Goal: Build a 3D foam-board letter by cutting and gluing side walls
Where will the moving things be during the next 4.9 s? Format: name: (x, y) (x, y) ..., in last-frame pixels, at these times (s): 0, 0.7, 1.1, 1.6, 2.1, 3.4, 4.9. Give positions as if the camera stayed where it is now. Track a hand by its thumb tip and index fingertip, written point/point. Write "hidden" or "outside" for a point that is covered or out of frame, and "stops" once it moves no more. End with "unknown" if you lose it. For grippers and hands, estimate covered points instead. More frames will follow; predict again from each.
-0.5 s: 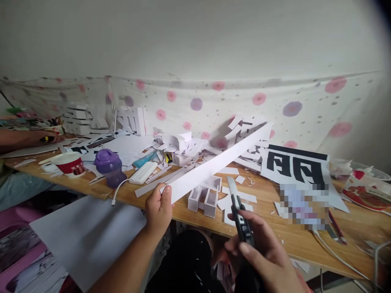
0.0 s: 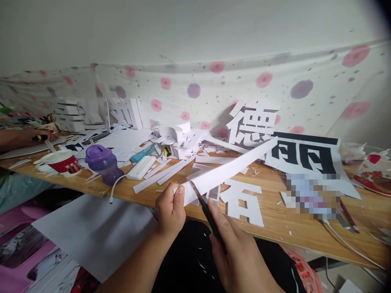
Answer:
black utility knife: (210, 216) (212, 219) (214, 224) (210, 252) (248, 178) (227, 158) (221, 151)
long white foam-board strip: (227, 169) (232, 170) (232, 172) (229, 168) (229, 180) (248, 164) (252, 156)
small white foam-board piece: hidden hidden hidden hidden hidden (183, 184) (167, 179)
left hand: (179, 187)/(182, 195) (186, 185)/(188, 194) (187, 184)/(189, 193) (184, 177)/(185, 187) (185, 182)/(188, 192) (183, 172)/(186, 177) (172, 172)/(167, 172)
right hand: (220, 235)/(209, 200) (220, 237)/(211, 199) (228, 248)/(217, 208) (230, 283)/(213, 240) (239, 195)/(236, 169) (222, 175)/(224, 170) (220, 157)/(219, 153)

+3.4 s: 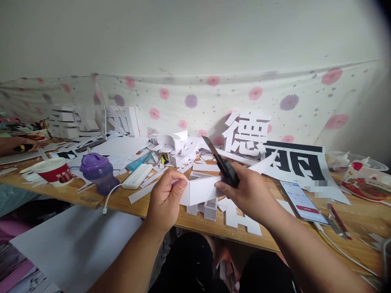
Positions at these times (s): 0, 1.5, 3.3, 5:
black utility knife: (225, 167) (217, 159) (234, 171) (234, 171)
long white foam-board strip: (244, 173) (245, 162) stops
small white foam-board piece: (183, 193) (165, 187) (164, 192) (165, 194)
left hand: (183, 180)/(185, 185) (170, 181)/(164, 181) (171, 190)/(167, 186) (170, 193)/(167, 189)
right hand: (220, 184)/(222, 178) (217, 165)/(216, 161) unknown

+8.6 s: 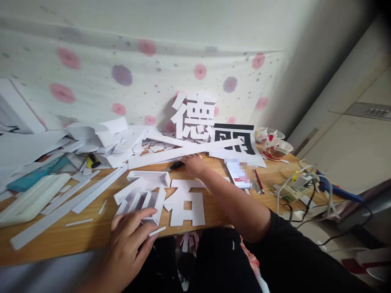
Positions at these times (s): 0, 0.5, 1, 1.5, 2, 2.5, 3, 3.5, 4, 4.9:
black utility knife: (178, 164) (196, 165) (194, 191) (184, 190) (180, 181) (183, 183) (183, 191) (182, 189) (182, 189) (181, 186)
small white foam-board piece: (157, 232) (125, 239) (128, 245) (138, 239) (138, 239) (140, 236) (144, 235) (147, 232) (146, 230) (145, 229)
left hand: (152, 229)/(156, 230) (124, 236)/(130, 240) (126, 241)/(132, 244) (135, 237)/(141, 238) (135, 236)/(144, 235) (136, 235)/(144, 235) (140, 234)/(143, 236) (143, 231)/(145, 237) (143, 228)/(145, 234) (143, 228)/(145, 234)
right hand: (188, 165)/(181, 162) (197, 156)/(189, 151) (192, 195)/(194, 190) (180, 196)/(175, 196) (174, 188)/(172, 190) (177, 189)/(171, 191) (180, 197)/(171, 193) (173, 203)/(170, 195) (173, 203)/(172, 197) (169, 203)/(171, 197)

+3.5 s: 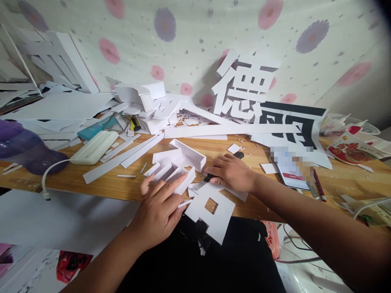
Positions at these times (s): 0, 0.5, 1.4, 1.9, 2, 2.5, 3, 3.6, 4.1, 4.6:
small white foam-board piece: (185, 203) (184, 201) (183, 200) (183, 193) stops
left hand: (181, 201)/(182, 207) (182, 199)/(183, 204) (182, 198)/(182, 204) (181, 192)/(182, 195) stops
right hand: (209, 181)/(204, 172) (208, 181)/(206, 174) (204, 180)/(205, 174) (205, 179)/(203, 174) (204, 179)/(203, 174) (202, 173)/(205, 173) (205, 173)/(206, 171) (203, 171)/(206, 170) (204, 171)/(209, 171) (206, 172)/(218, 177)

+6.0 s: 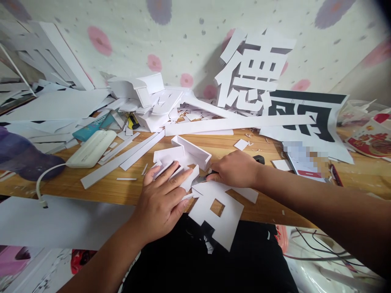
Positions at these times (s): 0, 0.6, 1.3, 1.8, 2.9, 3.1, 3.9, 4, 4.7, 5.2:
black utility knife: (229, 169) (236, 179) (236, 181) (244, 151) (254, 149) stops
small white foam-board piece: hidden (188, 198) (187, 198) (159, 208) (159, 213) (159, 212) (150, 227) (157, 235) (206, 237) (205, 189)
3D foam letter with side walls: hidden (180, 161) (180, 162) (178, 167) (175, 171) (176, 171) (177, 172) (177, 172) (177, 172) (180, 171)
right hand: (205, 178)/(217, 175) (213, 180)/(227, 183) (213, 179)/(227, 184) (237, 155)/(237, 146) (200, 183)/(198, 186) (199, 182)/(198, 184) (253, 164)/(250, 163) (266, 168)/(260, 162) (210, 246)/(203, 245) (203, 191)/(206, 195)

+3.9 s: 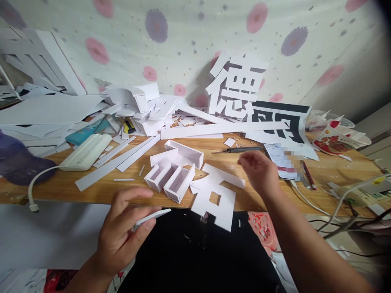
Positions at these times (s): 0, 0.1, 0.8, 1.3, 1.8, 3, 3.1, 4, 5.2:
small white foam-board piece: (153, 216) (160, 222) (203, 221) (200, 185) (194, 185) (199, 184) stops
left hand: (151, 216)/(160, 210) (156, 224)/(165, 218) (195, 221)/(194, 232) (174, 186)/(184, 179) (176, 185)/(188, 180) (173, 193)/(193, 179) (174, 193)/(192, 180) (180, 196)/(199, 179) (179, 196)/(195, 177)
right hand: (240, 161)/(237, 161) (251, 164)/(246, 159) (207, 227)/(200, 227) (198, 187)/(201, 190) (196, 188)/(198, 189) (206, 190)/(210, 198) (205, 192)/(208, 199) (200, 190)/(202, 197) (203, 189)/(204, 196)

